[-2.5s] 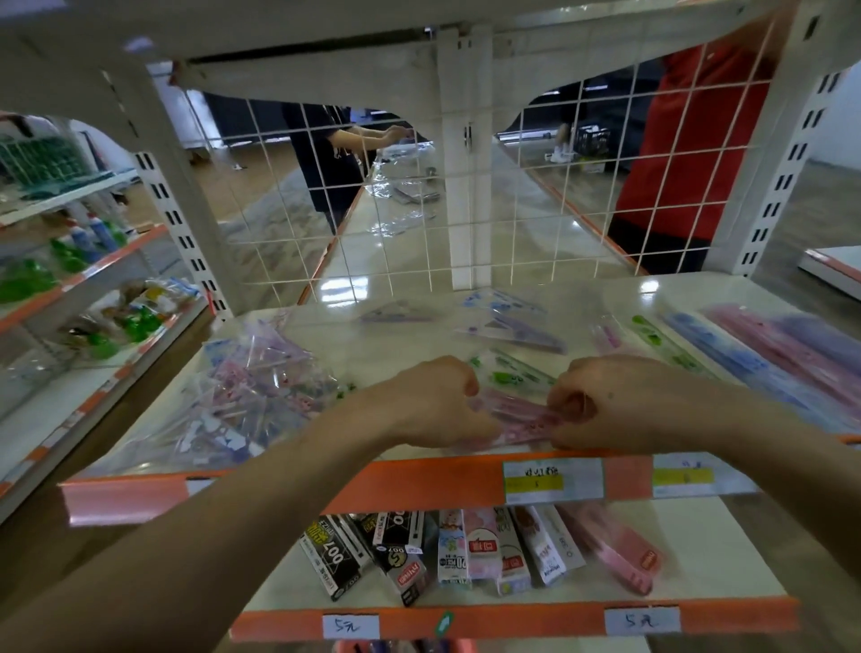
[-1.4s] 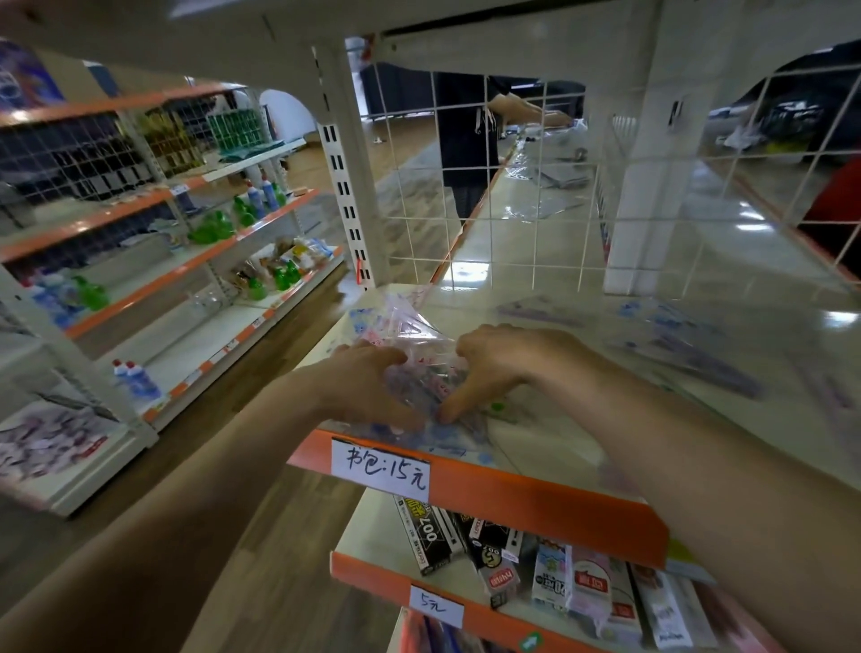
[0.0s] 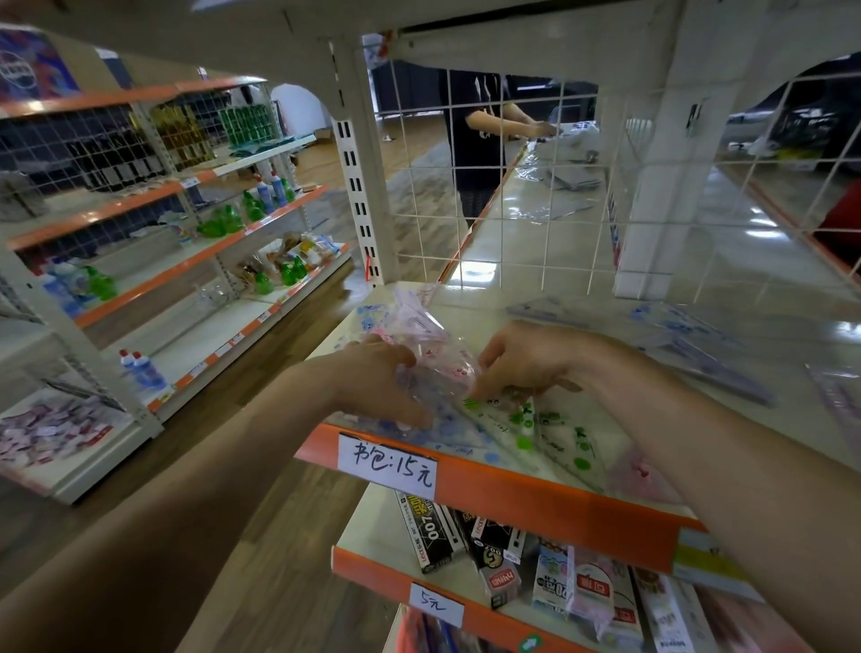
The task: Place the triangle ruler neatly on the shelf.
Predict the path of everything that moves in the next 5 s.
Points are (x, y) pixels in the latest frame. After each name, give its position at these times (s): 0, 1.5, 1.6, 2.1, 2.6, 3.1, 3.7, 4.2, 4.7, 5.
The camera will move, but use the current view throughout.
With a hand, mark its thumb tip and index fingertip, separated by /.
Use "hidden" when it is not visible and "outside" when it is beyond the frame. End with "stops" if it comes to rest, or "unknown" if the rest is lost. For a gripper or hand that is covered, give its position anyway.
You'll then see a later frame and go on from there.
long pink triangle ruler: (447, 364) (642, 315) (687, 340) (702, 474) (684, 481) stops
green-patterned triangle ruler: hidden (574, 333) (601, 342) (594, 345) (635, 313) (561, 330) (542, 345) stops
green-patterned triangle ruler: (509, 421) (559, 438) (559, 438) (559, 438) (559, 438) (559, 438) (562, 427) (557, 413) (547, 318) (538, 339)
left hand: (435, 417)/(423, 356) (598, 327)/(596, 324) (625, 338)/(632, 338) (589, 330)/(611, 330) (618, 314)/(623, 307) (489, 315)/(500, 313) (560, 451)/(555, 391) (551, 433)/(549, 409) (491, 318)/(499, 322) (465, 317)/(476, 323)
right hand: (464, 400)/(484, 394) (702, 343)/(694, 341) (743, 356)/(731, 345) (816, 489)/(806, 499) (663, 356)/(656, 343) (605, 333)/(594, 332) (570, 470)/(606, 449) (561, 446)/(553, 392) (577, 318)/(570, 315) (566, 328)/(575, 329)

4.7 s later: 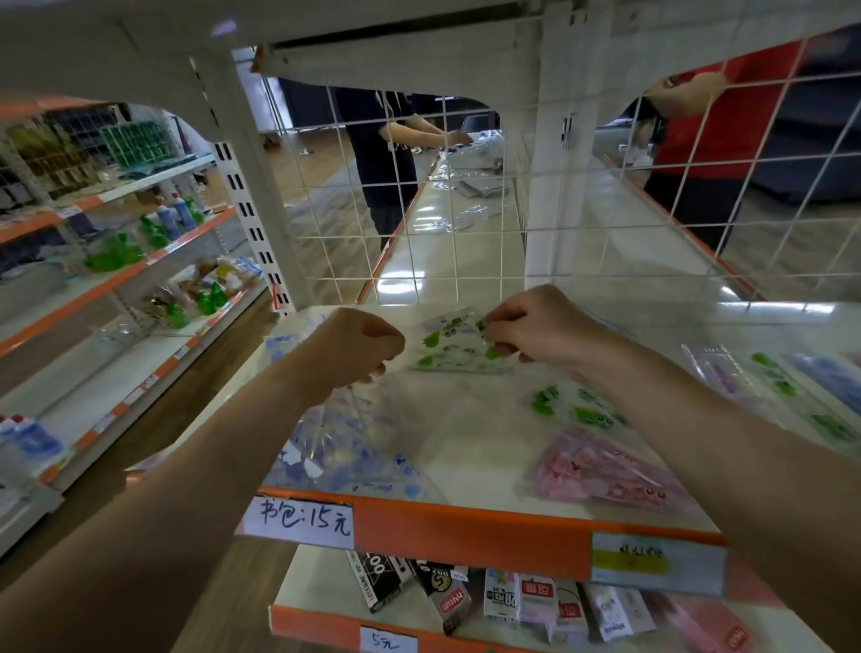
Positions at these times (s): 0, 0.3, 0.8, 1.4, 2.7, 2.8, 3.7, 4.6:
green-patterned triangle ruler: (455, 335) (454, 354) (453, 354) (453, 354) (453, 354) (453, 354) (453, 354) hidden
small pink triangle ruler: hidden hidden hidden hidden (300, 378) (297, 378) (347, 322) (483, 362)
left hand: (401, 341)/(409, 344) (375, 342)/(387, 348) (337, 373)/(333, 349) (347, 414)/(335, 374) (248, 351)/(256, 345) (249, 355)/(260, 348) (285, 339)/(300, 336) (491, 322)/(505, 326)
right hand: (485, 330)/(480, 327) (480, 340)/(489, 339) (345, 412)/(360, 368) (357, 425)/(388, 394) (306, 364)/(342, 342) (308, 365)/(344, 350) (355, 307)/(361, 312) (507, 341)/(508, 347)

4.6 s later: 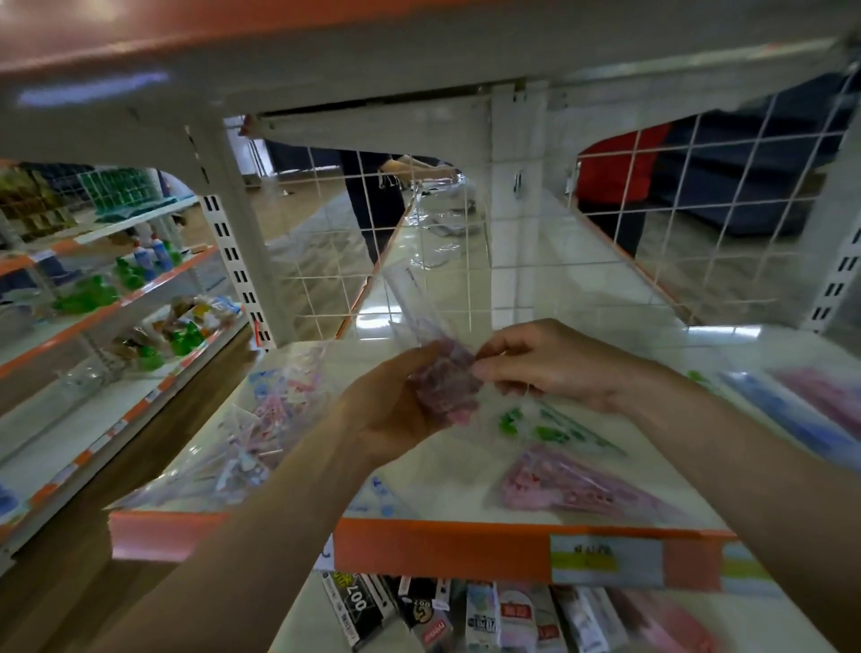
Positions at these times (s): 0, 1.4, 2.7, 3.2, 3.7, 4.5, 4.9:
small pink triangle ruler: (448, 386) (739, 378) (799, 385) (562, 356) (433, 399) (385, 402) (388, 402)
clear purple straight ruler: (424, 323) outside outside outside hidden hidden hidden
clear purple triangle ruler: hidden hidden hidden hidden (455, 362) (440, 348) (437, 350)
left hand: (453, 351)/(466, 354) (785, 348)/(760, 344) (839, 357)/(838, 363) (569, 322)/(583, 319) (442, 394)/(456, 385) (371, 376)/(385, 366) (375, 376)/(389, 366)
right hand: (469, 367)/(471, 373) outside outside (585, 367)/(584, 378) (489, 351)/(489, 337) (493, 332)/(488, 324) (473, 332)/(467, 338)

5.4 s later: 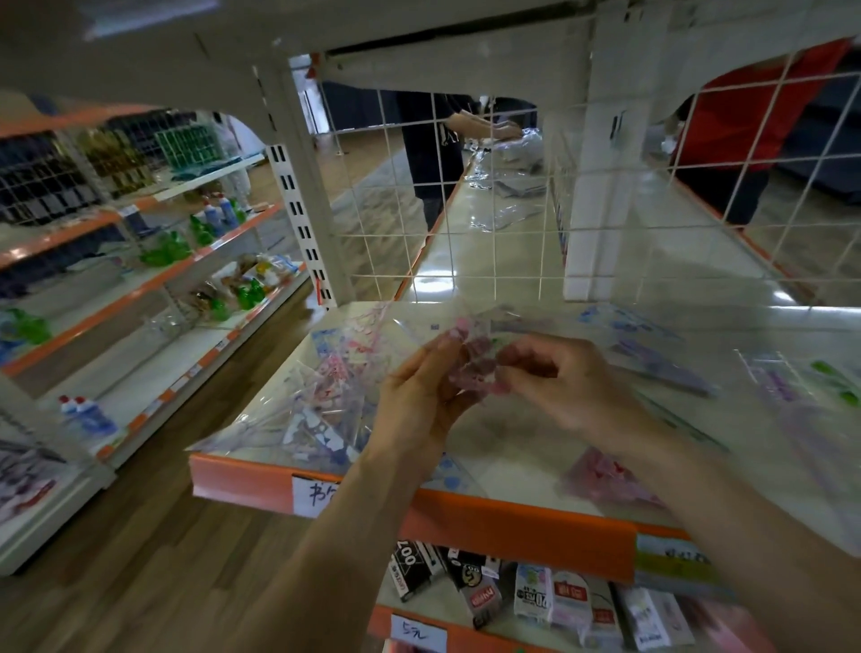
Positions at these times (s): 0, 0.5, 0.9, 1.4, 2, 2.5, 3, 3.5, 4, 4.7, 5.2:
small pink triangle ruler: (474, 358) (505, 337) (505, 354) (491, 364) (488, 402) (501, 402) stops
clear purple triangle ruler: hidden hidden (447, 354) (383, 324) (417, 344) (479, 332) (485, 334) (511, 312) (506, 319) stops
left hand: (456, 340)/(474, 335) (480, 357)/(488, 347) (468, 372)/(477, 365) (389, 335)/(411, 327) (410, 343)/(425, 329) (454, 342)/(460, 344) (449, 346)/(450, 330) (470, 363)/(460, 331) (476, 364)/(471, 339) (319, 380)/(275, 369) (308, 418)/(281, 374)
right hand: (491, 370)/(488, 363) (498, 370)/(513, 374) (536, 342)/(526, 302) (518, 369)/(512, 344) (504, 404)/(506, 388) (520, 358)/(506, 339) (510, 371)/(506, 324) (553, 290)/(551, 290) (550, 306)/(566, 308) (299, 431)/(344, 385) (314, 453)/(347, 387)

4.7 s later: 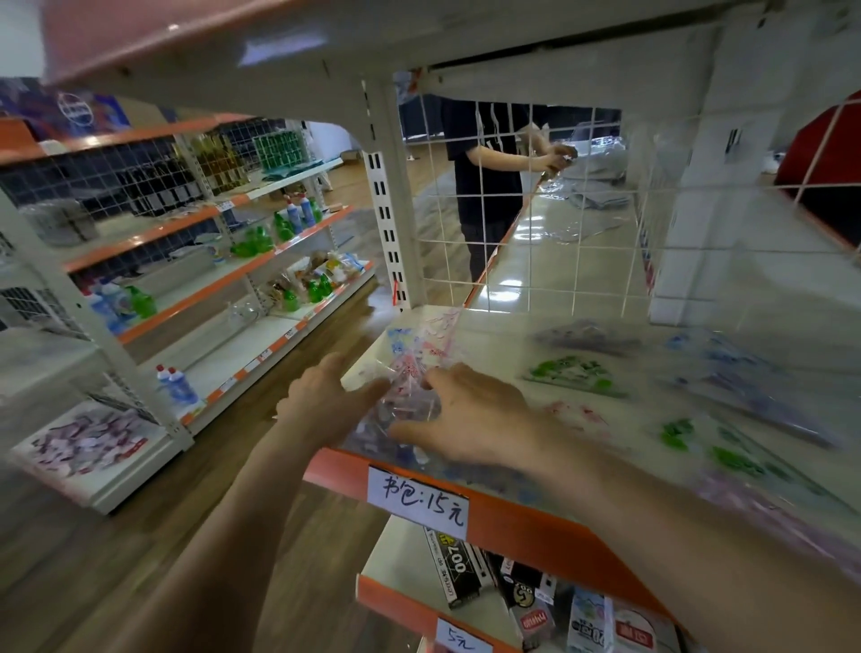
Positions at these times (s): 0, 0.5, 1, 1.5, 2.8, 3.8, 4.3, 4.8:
clear purple triangle ruler: hidden hidden hidden hidden (613, 349) (570, 303) (584, 329) hidden
long clear triangle ruler: hidden hidden (427, 394) (491, 307) (718, 333) hidden hidden (752, 403)
blue-patterned triangle ruler: hidden hidden hidden hidden (568, 372) (502, 312) (497, 303) (593, 324)
clear purple-patterned triangle ruler: hidden hidden (391, 410) (372, 335) (558, 374) (496, 317) (487, 313) (572, 324)
left hand: (397, 378)/(355, 362) (385, 413)/(361, 368) (381, 384)/(388, 377) (358, 310)/(362, 317) (556, 338)/(565, 346) (508, 296)/(516, 299) (500, 294)/(500, 287) (591, 294)/(596, 301)
right hand: (381, 425)/(421, 386) (391, 447)/(423, 388) (429, 394)/(433, 394) (526, 314)/(519, 322) (768, 302)/(768, 297) (607, 312)/(604, 298) (613, 325)/(610, 317) (658, 347)/(654, 350)

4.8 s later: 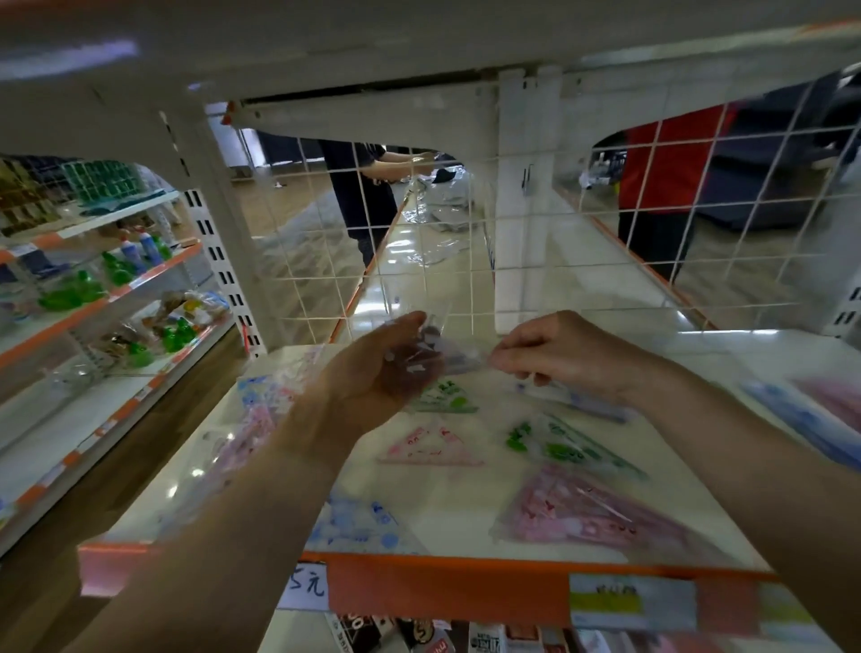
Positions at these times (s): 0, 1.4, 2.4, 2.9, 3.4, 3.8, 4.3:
blue-patterned triangle ruler: (433, 350) (613, 357) (612, 377) (587, 346) (561, 353) (539, 349) hidden
clear purple-patterned triangle ruler: (414, 353) hidden (545, 386) (506, 356) (469, 352) (462, 353) (531, 352)
left hand: (428, 321)/(433, 328) (596, 353)/(630, 370) (576, 358)/(581, 352) (515, 328)/(523, 332) (482, 328)/(488, 329) (472, 328)/(480, 331) (503, 320)/(503, 315)
right hand: (489, 364)/(487, 366) (616, 331)/(613, 327) (683, 390)/(672, 357) (641, 366)/(650, 363) (613, 373)/(639, 376) (582, 361)/(581, 354) (550, 349)/(540, 361)

